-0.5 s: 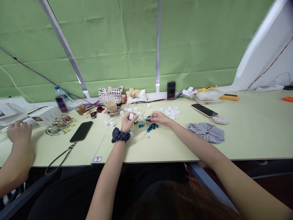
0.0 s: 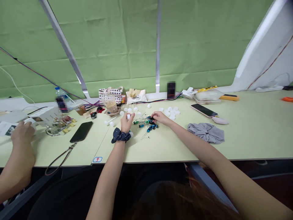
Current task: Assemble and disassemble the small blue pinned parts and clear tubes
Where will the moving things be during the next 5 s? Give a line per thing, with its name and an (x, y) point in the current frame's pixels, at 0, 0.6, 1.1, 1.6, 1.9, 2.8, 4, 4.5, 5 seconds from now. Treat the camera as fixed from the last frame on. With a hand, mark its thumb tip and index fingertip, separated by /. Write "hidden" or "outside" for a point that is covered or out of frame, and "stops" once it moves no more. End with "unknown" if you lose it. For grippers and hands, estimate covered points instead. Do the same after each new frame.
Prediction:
clear tube with white end: (132, 117) (120, 116) hidden hidden hidden hidden hidden hidden hidden
clear tube with white end: (129, 129) (129, 129) (129, 129) (129, 129) (131, 127) (137, 120) (132, 119) (134, 119) (136, 119)
white tube cap: (131, 134) (131, 134) (131, 134) (131, 134) (131, 135) (143, 128) (152, 110) (161, 113) hidden
left hand: (134, 114)/(133, 117) (122, 114)/(121, 113) (125, 118)/(125, 113) (132, 122)/(125, 120) (132, 119)/(128, 117) (133, 116)/(130, 110) (127, 113)/(128, 119) (132, 114)/(131, 119) (134, 114)/(132, 119)
right hand: (153, 118)/(151, 117) (154, 117)/(153, 117) (152, 118)/(154, 118) (154, 118)/(154, 118) (154, 117)/(155, 117) (142, 124)/(143, 123) (152, 113)/(152, 110) (160, 117)/(159, 117) (150, 120)/(150, 120)

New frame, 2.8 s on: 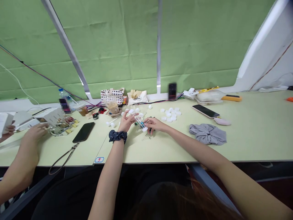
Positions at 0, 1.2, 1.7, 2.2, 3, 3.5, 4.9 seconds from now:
white tube cap: (145, 129) (154, 110) (162, 114) hidden hidden hidden hidden
left hand: (135, 116)/(132, 111) (128, 114)/(129, 120) (134, 115)/(132, 119) stops
right hand: (144, 125)/(144, 124) (153, 114)/(153, 110) (161, 117)/(161, 117) (151, 121)/(151, 121) (152, 118)/(153, 118) (151, 120)/(152, 121) (156, 122)/(154, 125)

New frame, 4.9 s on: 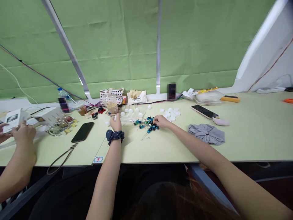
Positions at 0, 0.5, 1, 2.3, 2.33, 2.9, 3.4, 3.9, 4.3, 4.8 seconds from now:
right hand: (156, 122)/(153, 125) (146, 123)/(145, 117) (153, 117)/(151, 116) (147, 120)/(147, 118) (147, 119)/(147, 118) (147, 121)/(148, 118) (147, 119)/(148, 120) (147, 119)/(148, 118) (147, 117)/(148, 119) (146, 120)/(147, 117)

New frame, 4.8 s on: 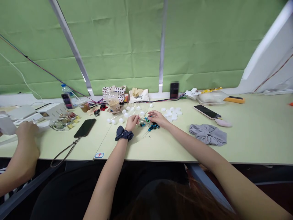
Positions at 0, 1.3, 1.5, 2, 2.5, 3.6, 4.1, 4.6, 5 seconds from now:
left hand: (140, 115)/(141, 120) (139, 115)/(140, 120) (140, 115)/(141, 120) (139, 115)/(140, 120) (139, 115)/(140, 119) (147, 120)/(146, 119) stops

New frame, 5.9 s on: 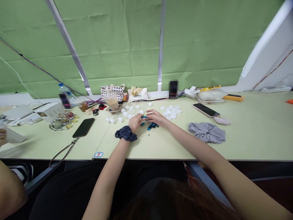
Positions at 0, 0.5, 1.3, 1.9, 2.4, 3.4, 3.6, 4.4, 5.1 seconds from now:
metal pin with blue beads: (144, 117) (144, 118) (141, 119) (139, 120) (138, 121) (141, 118) stops
left hand: (145, 118)/(145, 117) (145, 118)/(145, 117) (140, 120)/(140, 119) (138, 121)/(140, 118) (139, 122)/(139, 120) (141, 118)/(140, 115) (141, 116)/(141, 120) stops
right hand: (146, 116)/(147, 115) (147, 115)/(149, 115) (158, 116)/(157, 116) (155, 118)/(152, 117) (156, 115)/(154, 115) (150, 115)/(151, 114) (149, 115)/(150, 115) (147, 117)/(150, 114) (148, 115)/(150, 111)

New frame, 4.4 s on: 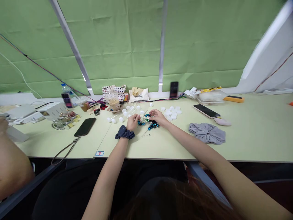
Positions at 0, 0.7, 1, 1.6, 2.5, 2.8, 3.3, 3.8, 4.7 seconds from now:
right hand: (148, 117)/(150, 114) (149, 115)/(150, 111) (150, 113)/(151, 110) (150, 115)/(152, 108) (149, 116)/(151, 114) (148, 116)/(150, 115) (149, 113)/(150, 112) (149, 116)/(150, 115) (151, 116)/(151, 117)

